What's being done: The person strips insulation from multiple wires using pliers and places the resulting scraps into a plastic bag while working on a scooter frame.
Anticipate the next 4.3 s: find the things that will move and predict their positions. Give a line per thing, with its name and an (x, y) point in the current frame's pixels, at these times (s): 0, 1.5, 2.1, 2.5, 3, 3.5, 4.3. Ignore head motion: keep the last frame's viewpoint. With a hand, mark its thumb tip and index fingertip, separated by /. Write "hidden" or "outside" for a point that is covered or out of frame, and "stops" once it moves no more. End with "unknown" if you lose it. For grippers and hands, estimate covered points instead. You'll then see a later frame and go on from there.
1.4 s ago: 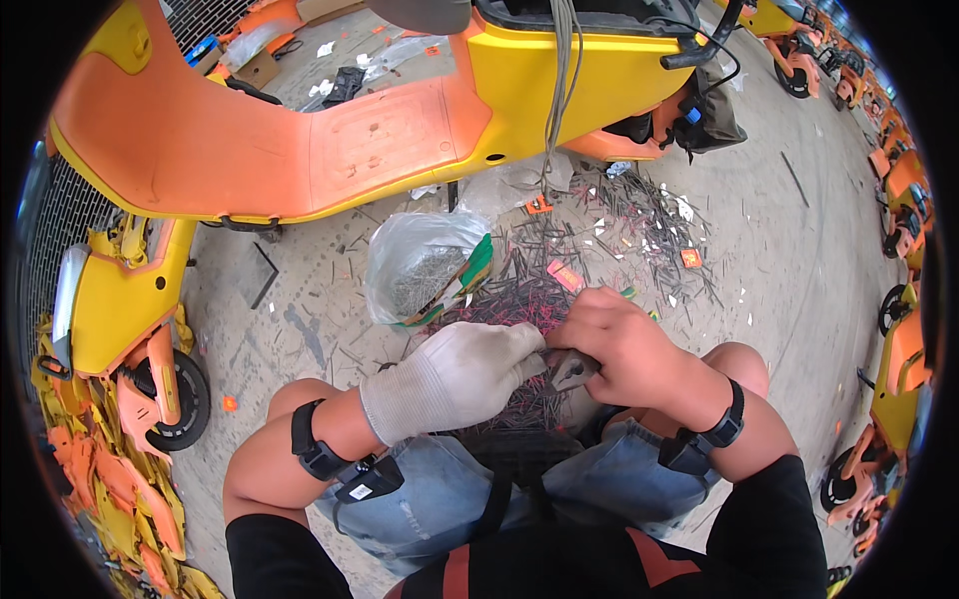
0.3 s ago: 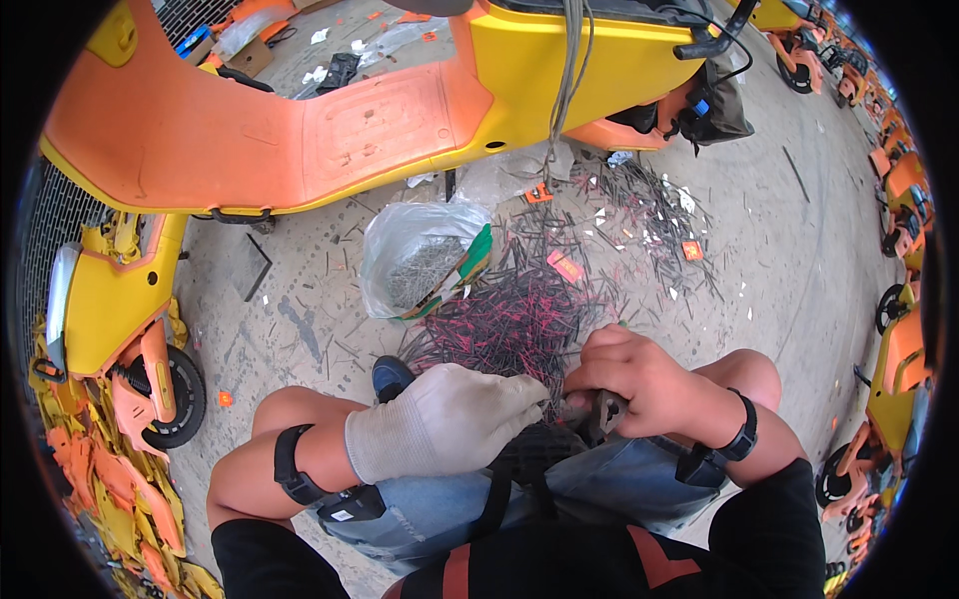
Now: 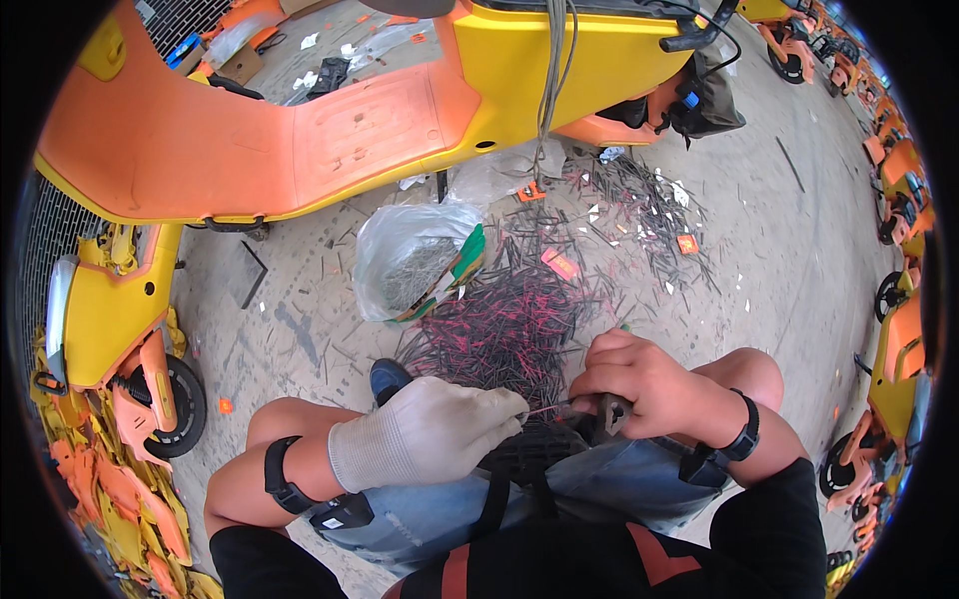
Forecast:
green and yellow pliers: (611, 416) (606, 285) (603, 289) (601, 287) (600, 291) (594, 296) (585, 311)
bunch of thin red and black wires: (548, 409) (553, 244) (557, 263) (558, 269) (560, 273) (551, 296) (531, 304)
left hand: (511, 432)/(516, 414) (515, 309)/(529, 306) (535, 327)/(547, 335) (532, 323)/(545, 333) (540, 327)/(557, 346) (539, 339)/(553, 353) (505, 299)/(515, 298)
right hand: (602, 411)/(577, 396) (555, 281)/(550, 274) (551, 285)/(550, 291) (553, 278)/(544, 290) (555, 287)/(546, 299) (545, 295)/(538, 309) (542, 330)/(544, 306)

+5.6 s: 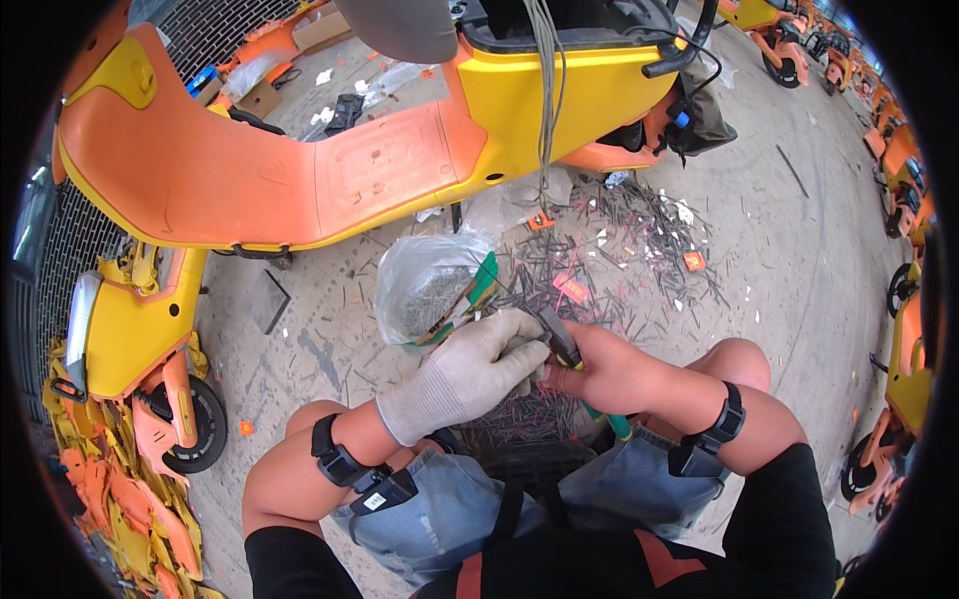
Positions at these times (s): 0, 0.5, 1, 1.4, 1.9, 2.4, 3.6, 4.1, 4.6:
green and yellow pliers: (571, 355) (576, 353) (573, 356) (573, 359) (573, 362) (611, 306) (599, 343) (595, 343) (596, 330)
bunch of thin red and black wires: (545, 338) (550, 346) (549, 345) (548, 347) (569, 334) (555, 297) (555, 340) (547, 339) (569, 362)
left hand: (536, 349)/(535, 352) (539, 351)/(547, 348) (537, 354)/(542, 358) (534, 355)/(544, 356) (530, 359)/(540, 358) (515, 327)/(531, 334) (534, 346)/(545, 363) (535, 343)/(542, 350) (538, 335)/(556, 348)
right hand: (540, 375)/(538, 357) (549, 373)/(544, 360) (548, 372)/(544, 359) (546, 377)/(543, 372) (542, 386)/(547, 388) (582, 312)/(575, 288) (572, 349)/(567, 336) (566, 360)/(558, 334) (555, 337)/(537, 318)

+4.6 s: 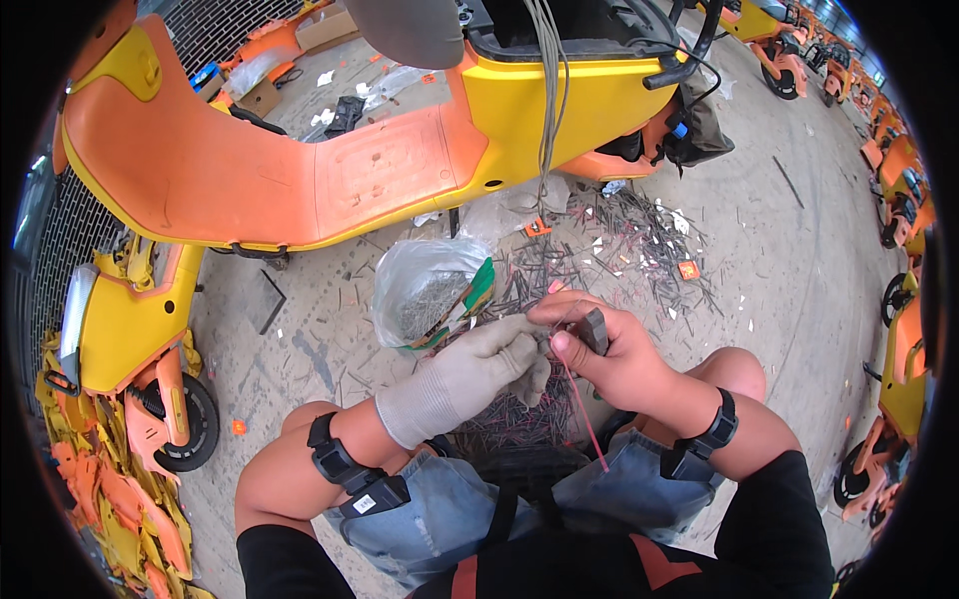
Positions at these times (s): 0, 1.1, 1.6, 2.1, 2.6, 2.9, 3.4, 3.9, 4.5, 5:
green and yellow pliers: (593, 335) (580, 358) (585, 379) (610, 382) (643, 373) (658, 345) (618, 344) (611, 354) (603, 373) (607, 390)
bunch of thin red and black wires: (566, 367) (545, 349) (543, 388) (551, 402) (546, 398) (584, 341) (545, 352) (570, 365) (560, 391) (558, 412)
left hand: (537, 339)/(554, 353) (532, 373)/(531, 357) (528, 402)/(530, 400) (517, 416)/(517, 414) (469, 412)/(476, 412) (434, 361)/(444, 360) (490, 353)/(482, 340) (541, 383)/(555, 354) (540, 406)/(543, 397) (534, 426)/(537, 418)
right hand: (553, 342)/(535, 323) (544, 367)/(560, 370) (551, 393)/(559, 389) (575, 402)/(586, 395) (610, 393)/(606, 385) (631, 360)/(630, 359) (589, 364)/(593, 364) (580, 375)/(581, 374) (570, 395)/(570, 394) (579, 415)/(572, 409)

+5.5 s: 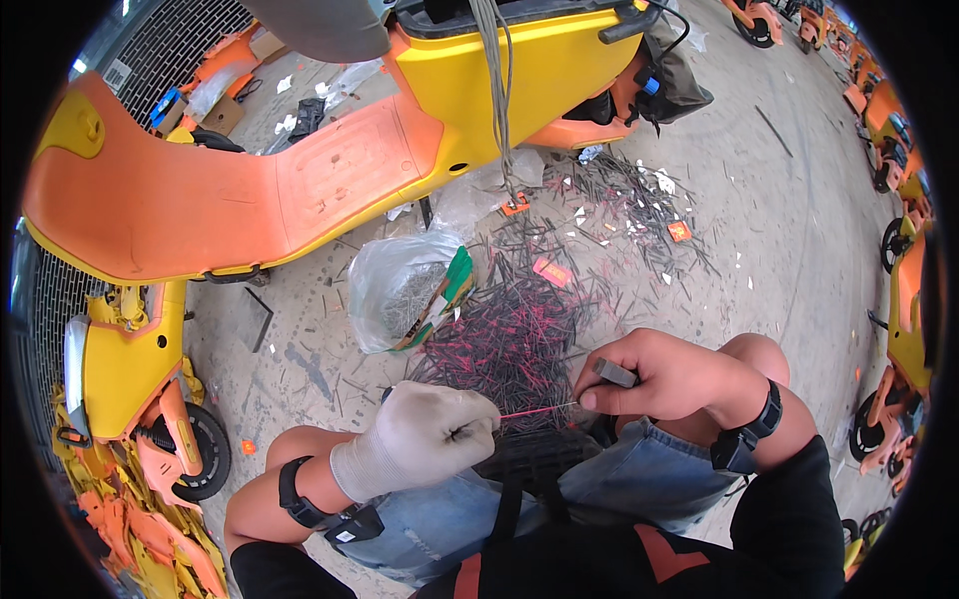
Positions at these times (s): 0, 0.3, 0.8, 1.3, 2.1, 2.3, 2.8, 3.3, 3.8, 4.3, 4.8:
green and yellow pliers: (620, 376) (632, 363) (627, 339) (592, 348) (594, 352) (592, 367) (601, 379) (612, 389) (625, 397) (649, 383) (650, 329)
bunch of thin red and black wires: (539, 410) (537, 400) (545, 360) (546, 382) (547, 391) (544, 407) (539, 418) (541, 426) (538, 435) (538, 426) (584, 348)
left hand: (480, 426)/(491, 424) (459, 425)/(468, 417) (445, 379)/(449, 368) (516, 401)/(531, 377) (525, 402)/(537, 394) (520, 417)/(528, 411) (508, 430)/(516, 426) (498, 438)/(511, 436) (477, 450)/(489, 445) (431, 441)/(444, 440) (420, 365)/(433, 354)
right hand: (588, 405)/(581, 401) (599, 394)/(591, 388) (597, 369)/(596, 367) (555, 377)/(554, 391) (554, 384)/(553, 400) (558, 404)/(551, 409) (566, 416)/(558, 418) (577, 422)/(562, 424) (591, 431)/(574, 428) (613, 416)/(603, 414) (609, 351)/(602, 351)

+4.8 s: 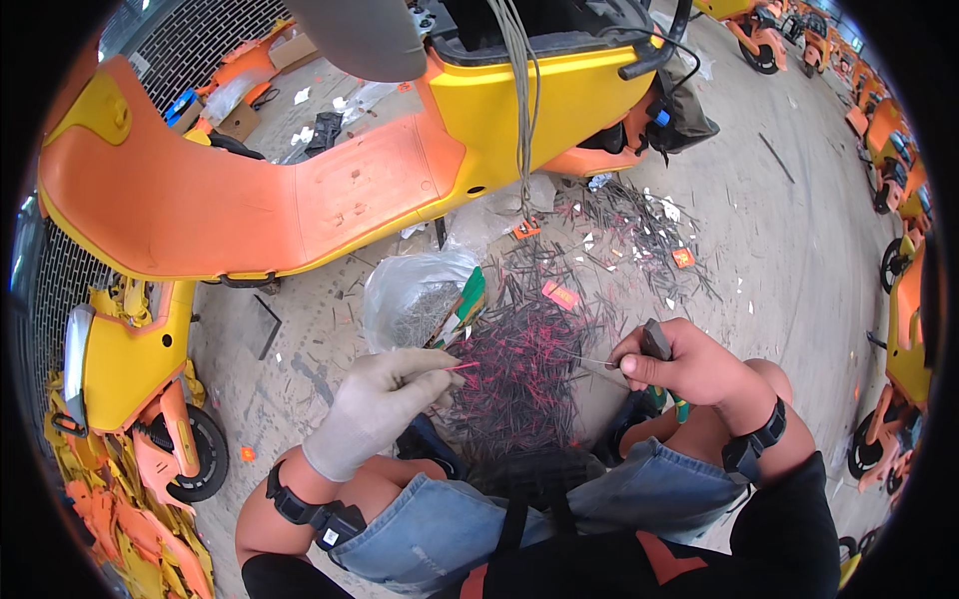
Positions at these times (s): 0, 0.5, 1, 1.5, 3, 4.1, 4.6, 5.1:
green and yellow pliers: (658, 346) (635, 350) (607, 383) (608, 381) (642, 378) (598, 396) (587, 408) (591, 419)
bunch of thin red and black wires: (596, 364) (548, 340) (571, 374) (560, 379) (580, 386) (535, 382) (539, 388) (543, 398)
left hand: (442, 376)/(454, 366) (485, 369)/(492, 329) (551, 399)/(561, 363) (544, 387)/(548, 377) (494, 413)/(506, 409) (538, 415)/(544, 410) (547, 423)/(538, 421) (546, 433)/(540, 435)
right hand: (620, 366)/(613, 367) (603, 343)/(603, 361) (580, 357)/(573, 393) (566, 389)/(564, 390) (599, 394)/(599, 388) (562, 407)/(571, 401) (561, 423)/(563, 401) (568, 438)/(571, 420)

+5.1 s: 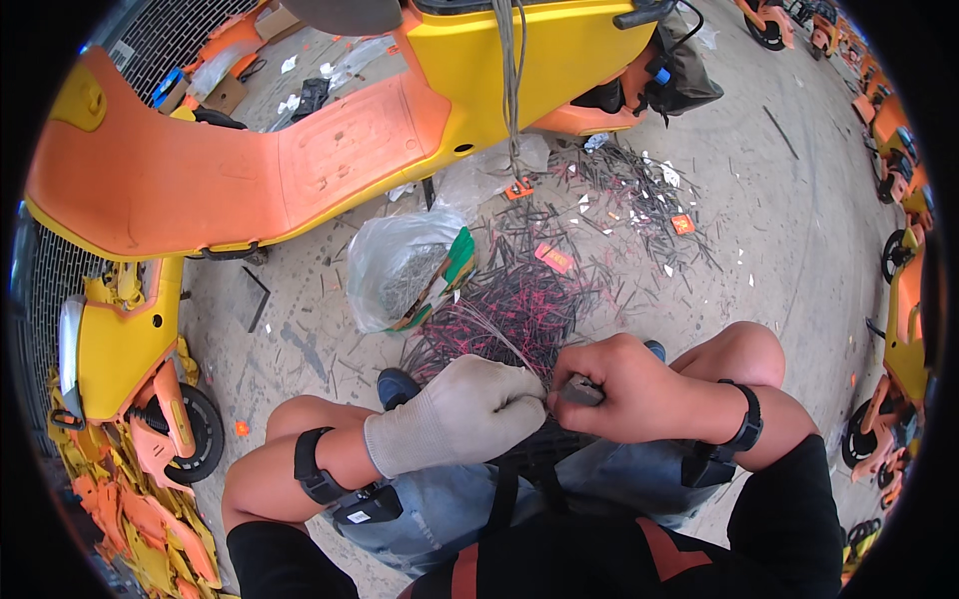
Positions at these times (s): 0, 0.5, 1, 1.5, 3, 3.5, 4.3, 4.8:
green and yellow pliers: (583, 392) (606, 377) (636, 364) (615, 343) (619, 347) (661, 307) (607, 304) (591, 289)
bunch of thin red and black wires: (530, 368) (532, 380) (563, 357) (546, 331) (559, 338) (609, 294) (553, 281) (542, 269)
left hand: (533, 407)/(527, 408) (517, 416)/(523, 428) (454, 408)/(464, 423) (497, 400)/(501, 382) (485, 389)/(495, 377) (448, 352)/(446, 337) (517, 356)/(525, 342) (552, 337)/(543, 313)
right hand: (558, 413)/(561, 392) (573, 409)/(571, 407) (603, 389)/(601, 389) (580, 362)/(577, 374) (575, 366)/(575, 373) (625, 317)/(629, 327) (564, 306)/(566, 320) (542, 285)/(543, 300)

